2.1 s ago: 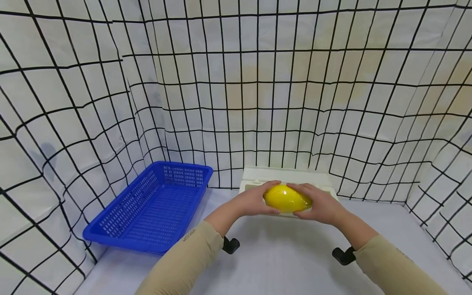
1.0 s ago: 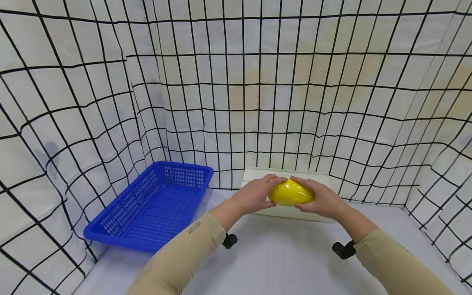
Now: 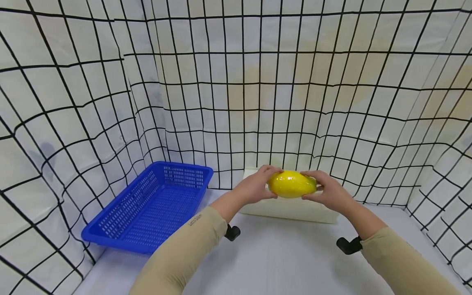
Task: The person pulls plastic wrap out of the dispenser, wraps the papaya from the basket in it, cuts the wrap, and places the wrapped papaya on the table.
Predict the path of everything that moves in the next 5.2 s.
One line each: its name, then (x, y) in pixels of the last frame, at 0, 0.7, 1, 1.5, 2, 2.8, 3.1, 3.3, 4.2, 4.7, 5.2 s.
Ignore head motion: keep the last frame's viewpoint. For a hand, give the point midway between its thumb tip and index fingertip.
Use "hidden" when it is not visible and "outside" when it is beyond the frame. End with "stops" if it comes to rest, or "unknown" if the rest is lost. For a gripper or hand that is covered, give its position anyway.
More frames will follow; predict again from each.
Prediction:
yellow papaya: (291, 184) (293, 173) (294, 169) (295, 169) (292, 198) (290, 210) (290, 208) (289, 206) (290, 203) (292, 204) (288, 201)
clear plastic wrap sheet: (291, 187) (293, 178) (293, 174) (294, 174) (292, 199) (292, 210) (291, 208) (289, 206) (288, 203) (292, 204) (288, 202)
left hand: (270, 183) (273, 171) (274, 167) (273, 168) (271, 195) (274, 208) (274, 206) (274, 204) (271, 196) (275, 203) (275, 200)
right hand: (291, 184) (294, 173) (295, 169) (296, 168) (293, 197) (296, 202) (286, 210) (283, 209) (283, 202) stops

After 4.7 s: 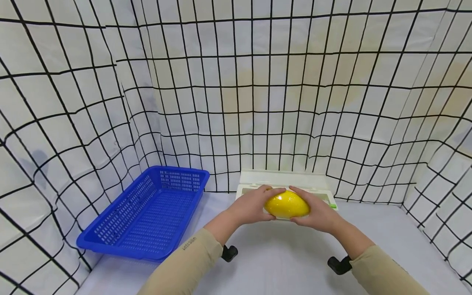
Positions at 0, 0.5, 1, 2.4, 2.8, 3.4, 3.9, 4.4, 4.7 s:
yellow papaya: (288, 205) (284, 202) (282, 200) (284, 195) (285, 190) (284, 176) (286, 166) (286, 161) (286, 168)
clear plastic wrap sheet: (288, 205) (284, 203) (282, 201) (284, 197) (285, 192) (284, 180) (286, 171) (287, 167) (286, 173)
left hand: (271, 204) (270, 201) (266, 195) (265, 194) (266, 187) (265, 174) (266, 164) (266, 160) (266, 167)
right hand: (280, 202) (281, 204) (276, 201) (285, 196) (286, 190) (287, 176) (288, 166) (290, 162) (290, 169)

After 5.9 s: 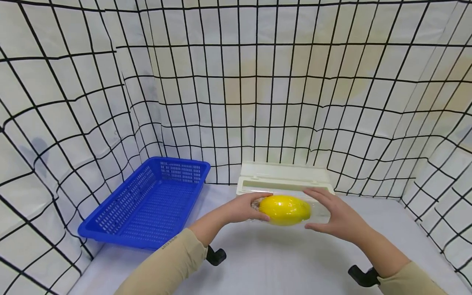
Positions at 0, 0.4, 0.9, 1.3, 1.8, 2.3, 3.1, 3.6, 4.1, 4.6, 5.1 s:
yellow papaya: (285, 210) (284, 211) (282, 213) (283, 210) (286, 197) (289, 180) (290, 189) (287, 218) (285, 223) stops
clear plastic wrap sheet: (286, 209) (285, 210) (283, 211) (284, 208) (286, 197) (290, 181) (291, 190) (288, 216) (286, 219) stops
left hand: (263, 206) (263, 206) (262, 208) (264, 207) (266, 196) (270, 178) (270, 188) (268, 216) (265, 221) (264, 217) (263, 214)
right hand: (294, 207) (282, 212) (278, 215) (279, 211) (283, 197) (289, 178) (291, 187) (286, 217) (282, 222) (281, 221) (284, 217)

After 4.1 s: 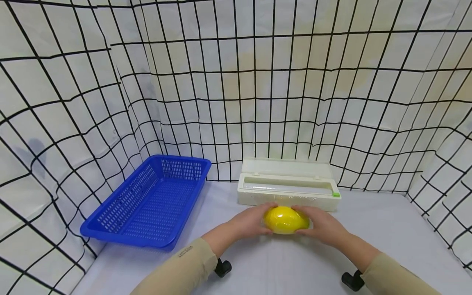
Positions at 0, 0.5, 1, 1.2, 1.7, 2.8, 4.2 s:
left hand: (266, 218) (265, 214) (264, 211) (265, 208) (287, 193) (323, 193) (318, 196)
right hand: (283, 219) (283, 218) (285, 214) (290, 212) (318, 198) (320, 195) (320, 194)

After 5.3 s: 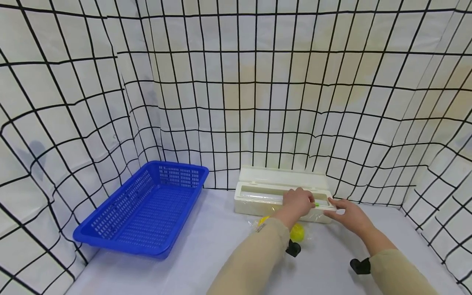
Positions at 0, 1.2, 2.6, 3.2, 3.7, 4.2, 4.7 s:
green dispenser cutter slider: (316, 205) (316, 205) (289, 201) (274, 200) (256, 198) (239, 196) hidden
left hand: (304, 205) (303, 205) (277, 202) (262, 199) (244, 198) (228, 196) (240, 198)

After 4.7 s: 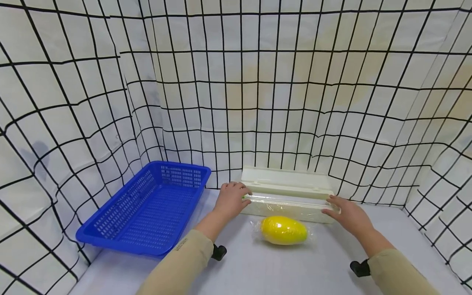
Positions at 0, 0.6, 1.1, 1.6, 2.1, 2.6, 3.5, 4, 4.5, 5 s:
clear plastic wrap sheet: (284, 225) (284, 226) (283, 226) (284, 230) (284, 235) (284, 239) (283, 230) (281, 231) (282, 232) (278, 240)
left hand: (242, 198) (242, 201) (240, 206) (239, 215) (238, 227) (240, 236) (236, 217) (258, 214) (267, 221) (262, 229)
right hand: (315, 206) (313, 208) (314, 214) (316, 222) (316, 238) (313, 246) (307, 237) (291, 233) (288, 231) (284, 230)

